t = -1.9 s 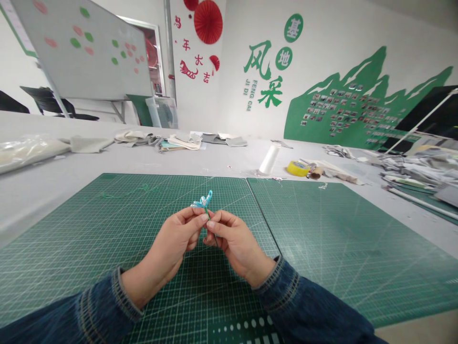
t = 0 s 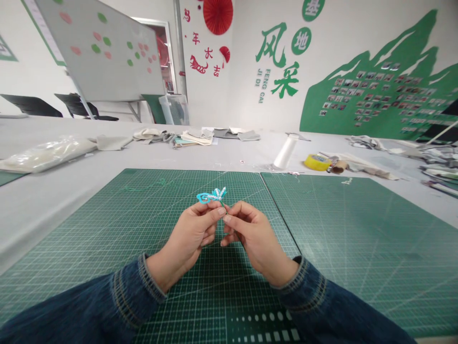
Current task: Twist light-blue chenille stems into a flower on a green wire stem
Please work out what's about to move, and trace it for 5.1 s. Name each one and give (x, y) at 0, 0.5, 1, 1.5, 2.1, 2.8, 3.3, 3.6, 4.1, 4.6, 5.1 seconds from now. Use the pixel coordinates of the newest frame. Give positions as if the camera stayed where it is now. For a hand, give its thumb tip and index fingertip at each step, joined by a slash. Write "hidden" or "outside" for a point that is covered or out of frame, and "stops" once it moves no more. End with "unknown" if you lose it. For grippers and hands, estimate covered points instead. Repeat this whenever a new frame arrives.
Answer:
right hand: (224, 216)/(230, 223) (225, 213)/(231, 219) (224, 212)/(230, 219) (225, 215)/(228, 221) (227, 212)/(231, 220) (227, 214)/(230, 220) (228, 213)/(229, 216) (232, 209)/(231, 205) (231, 211)/(229, 208) (226, 214)/(224, 211) (230, 211)/(229, 207)

